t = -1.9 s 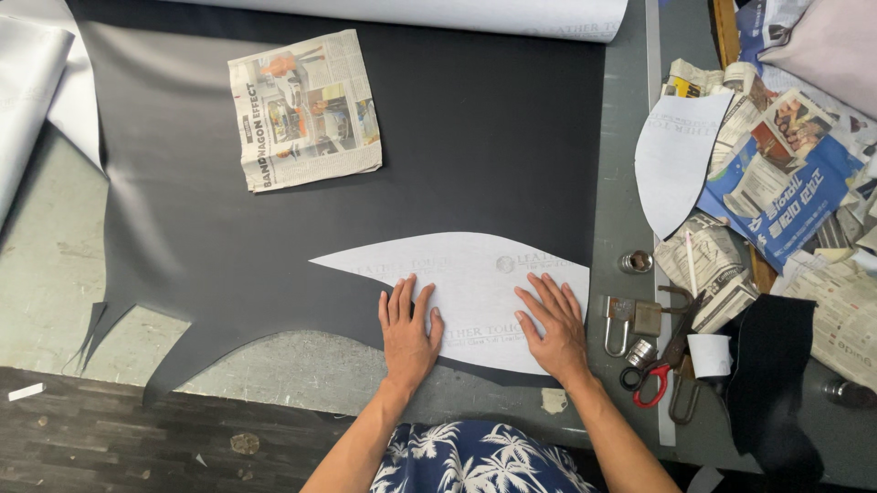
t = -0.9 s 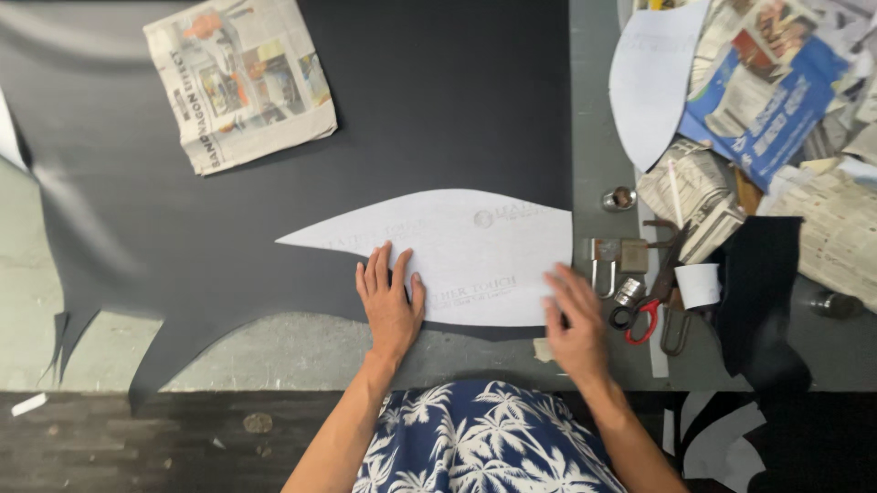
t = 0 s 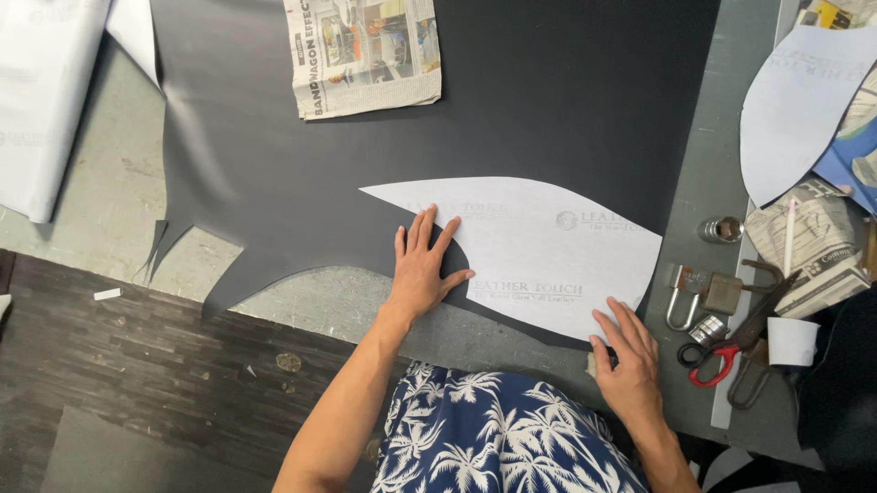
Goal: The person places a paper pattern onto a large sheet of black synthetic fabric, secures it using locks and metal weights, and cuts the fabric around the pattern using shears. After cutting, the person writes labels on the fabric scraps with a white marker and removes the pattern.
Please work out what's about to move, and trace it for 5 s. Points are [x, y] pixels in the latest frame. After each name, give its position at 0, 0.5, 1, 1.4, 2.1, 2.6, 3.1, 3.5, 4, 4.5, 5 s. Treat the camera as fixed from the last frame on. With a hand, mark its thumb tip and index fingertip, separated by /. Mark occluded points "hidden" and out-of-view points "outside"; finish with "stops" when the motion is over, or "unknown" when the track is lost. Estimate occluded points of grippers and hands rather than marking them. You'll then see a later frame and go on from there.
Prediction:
left hand: [471, 277]/[455, 220] [471, 279]/[455, 219] [475, 288]/[454, 219] [476, 286]/[456, 217] [472, 289]/[453, 218] [471, 290]/[451, 218] [475, 288]/[455, 219] [482, 286]/[460, 219] stops
right hand: [593, 341]/[595, 313] [594, 341]/[594, 318] [608, 330]/[608, 310] [621, 321]/[628, 317] [613, 324]/[620, 318] [612, 323]/[619, 319] [620, 324]/[627, 314] [626, 321]/[636, 303] [627, 321]/[639, 301] [628, 324]/[641, 302] [711, 296]/[751, 269]

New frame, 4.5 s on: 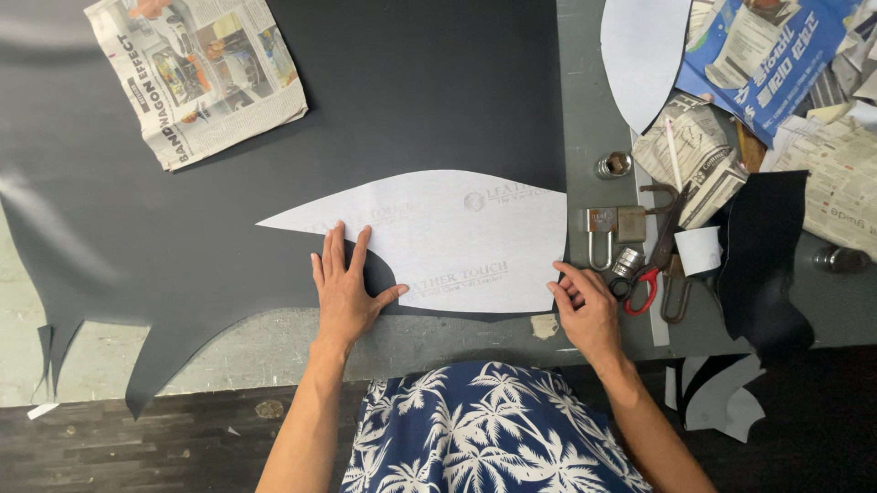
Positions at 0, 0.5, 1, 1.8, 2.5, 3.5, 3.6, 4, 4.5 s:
brass padlock with rusty shackle: [634, 220] [632, 225] [647, 225] [489, 266] [468, 266] stops
silver padlock: [600, 233] [600, 233] [600, 233] [600, 233] [599, 231] [441, 212] stops
metal socket weight: [612, 166] [612, 166] [612, 166] [612, 166] [612, 166] [629, 177] [640, 178] [432, 197] [358, 217]
left hand: [408, 292]/[366, 230] [405, 294]/[363, 230] [406, 297]/[363, 234] [408, 299]/[366, 235] [405, 297]/[359, 234] [369, 283]/[346, 241] [365, 283]/[345, 240] [356, 279]/[340, 240] [346, 273]/[329, 240]
right hand: [550, 286]/[556, 263] [616, 239]/[644, 205] [629, 240]/[645, 206] [506, 291]/[476, 276] [575, 245]/[606, 213] [606, 177]/[627, 154] [618, 178]/[641, 162] [428, 212]/[428, 181] [469, 232]/[465, 207]

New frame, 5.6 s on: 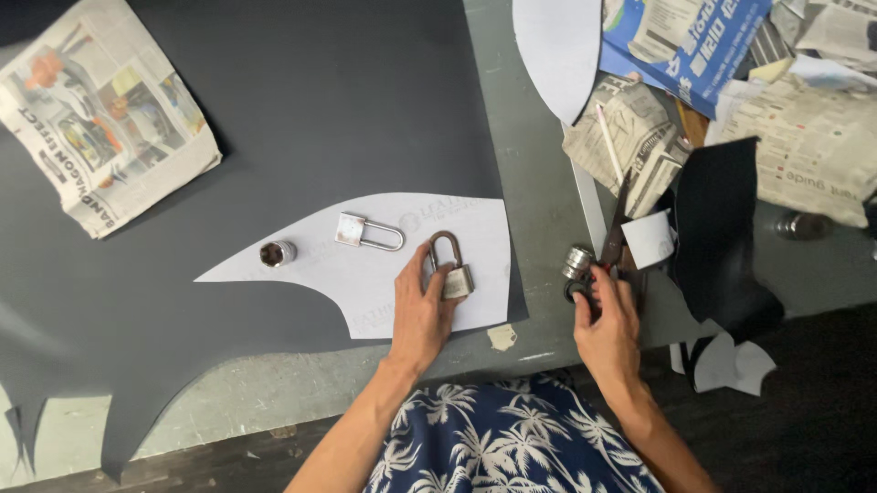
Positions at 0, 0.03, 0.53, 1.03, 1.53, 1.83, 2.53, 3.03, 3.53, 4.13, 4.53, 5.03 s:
brass padlock with rusty shackle: [452, 273] [452, 272] [440, 242] stops
shears with red and black handles: [611, 249] [608, 248] [616, 278] [551, 405] [520, 387] [515, 380] [506, 378] [505, 377] [504, 373] [506, 351] [508, 342] [512, 326]
left hand: [455, 298]/[448, 263] [456, 299]/[448, 263] [500, 299]/[489, 241] [503, 296]/[499, 233] [508, 311]/[501, 232] [508, 307]/[499, 229] [506, 305]/[497, 230] [505, 301]/[498, 230] [503, 293]/[497, 232] [499, 283]/[498, 233] stops
right hand: [578, 297]/[595, 265] [575, 297]/[592, 264] [599, 319]/[641, 268] [539, 446]/[541, 430] [505, 438]/[507, 420] [493, 425]/[498, 415] [482, 428]/[494, 414] [478, 427]/[489, 413] [476, 422]/[489, 411] [481, 392]/[493, 382] [484, 384]/[495, 372] [488, 368]/[501, 356]

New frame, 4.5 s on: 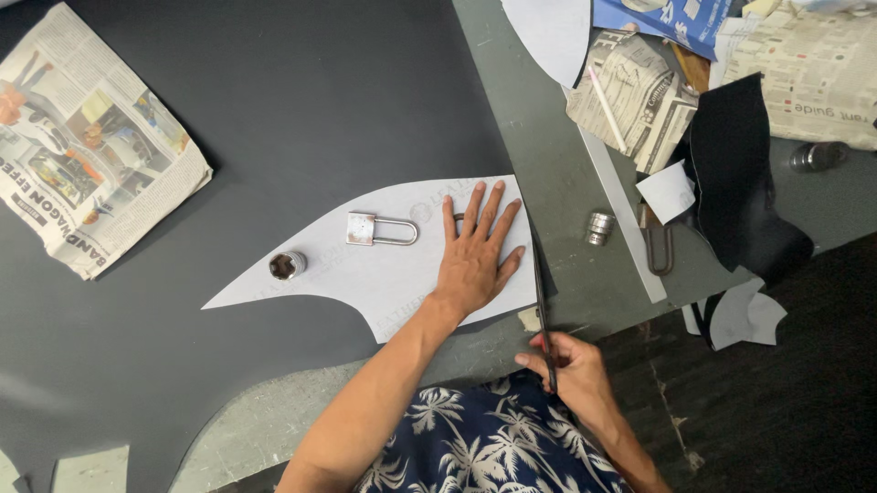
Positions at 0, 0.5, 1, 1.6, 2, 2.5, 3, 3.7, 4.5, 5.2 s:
shears with red and black handles: [543, 312] [545, 296] [545, 280] [542, 256] [545, 252] [545, 252] [548, 246] [618, 245] [610, 300] [595, 312]
left hand: [522, 253]/[515, 202] [523, 251]/[514, 199] [523, 251]/[512, 197] [524, 250]/[507, 196] [523, 249]/[508, 194] [526, 248]/[509, 193] [529, 250]/[529, 199] [550, 316]/[569, 285] [523, 339]/[536, 332] [521, 332]/[533, 332]
right hand: [520, 358]/[528, 344] [522, 341]/[533, 328] [526, 324]/[535, 314] [527, 303]/[538, 294] [527, 298]/[538, 289] [526, 294]/[537, 287] [532, 292]/[541, 288] [621, 298]/[624, 284] [659, 346]/[657, 328] [650, 352]/[640, 326]

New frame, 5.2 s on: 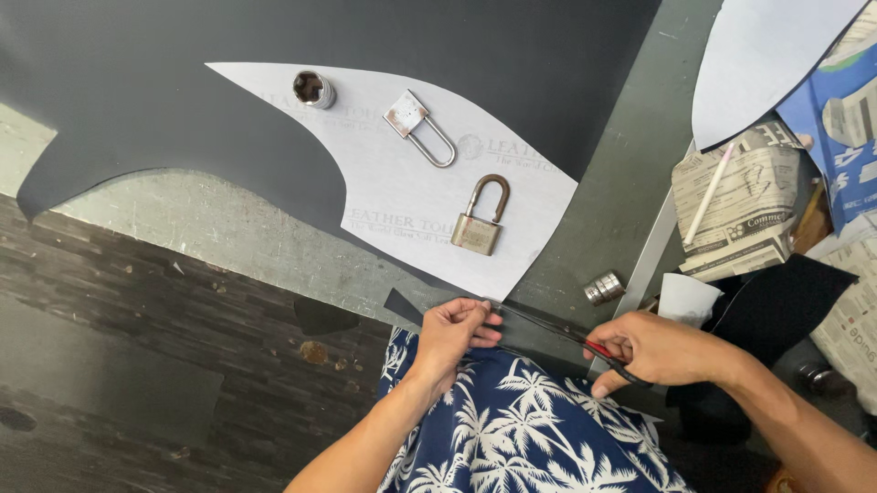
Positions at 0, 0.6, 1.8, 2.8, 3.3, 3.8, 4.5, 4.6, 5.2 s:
shears with red and black handles: [565, 331] [561, 336] [500, 305] [451, 285] [423, 273] [392, 265] [348, 239] [348, 237] [700, 243]
left hand: [486, 304]/[494, 311] [483, 304]/[492, 312] [485, 316]/[491, 321] [488, 329]/[492, 333] [485, 333]/[490, 337] [489, 339]/[489, 340] [496, 345]/[498, 347] [496, 345]/[498, 346] [498, 255]/[497, 233]
right hand: [591, 396]/[591, 367] [586, 399]/[591, 375] [521, 372]/[531, 346] [466, 340]/[480, 320] [437, 323]/[451, 305] [403, 315]/[420, 299] [354, 291]/[372, 273] [356, 292]/[374, 274] [698, 301]/[716, 280]

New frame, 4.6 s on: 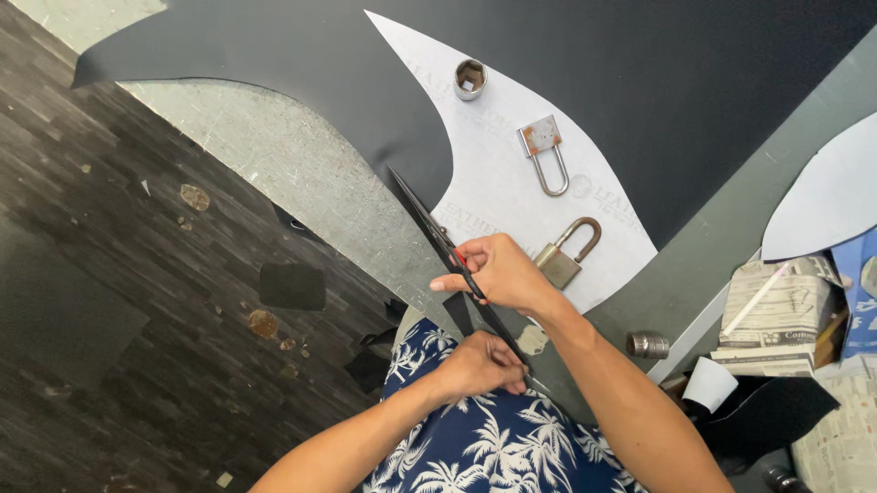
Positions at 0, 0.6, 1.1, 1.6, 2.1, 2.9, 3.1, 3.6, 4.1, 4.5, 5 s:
shears with red and black handles: [438, 234] [728, 339] [696, 315] [691, 315] [683, 299] [672, 284] [677, 281] [668, 263] [657, 247] [650, 239] [639, 234]
left hand: [521, 374]/[521, 376] [591, 300]/[595, 281] [594, 311]/[637, 254] [595, 311]/[637, 252] [602, 314]/[639, 243] [601, 319]/[624, 239] [602, 320]/[625, 240] [606, 322]/[630, 240] [630, 312]/[645, 236] [557, 220]/[569, 133] [548, 231]/[563, 135]
right hand: [435, 289]/[445, 276] [719, 386]/[729, 372] [700, 377]/[703, 357] [688, 371]/[693, 352] [679, 357]/[686, 337] [670, 340]/[675, 322] [671, 340]/[676, 322] [666, 319]/[671, 302] [658, 299]/[660, 277] [649, 285]/[653, 270] [643, 277]/[648, 255]

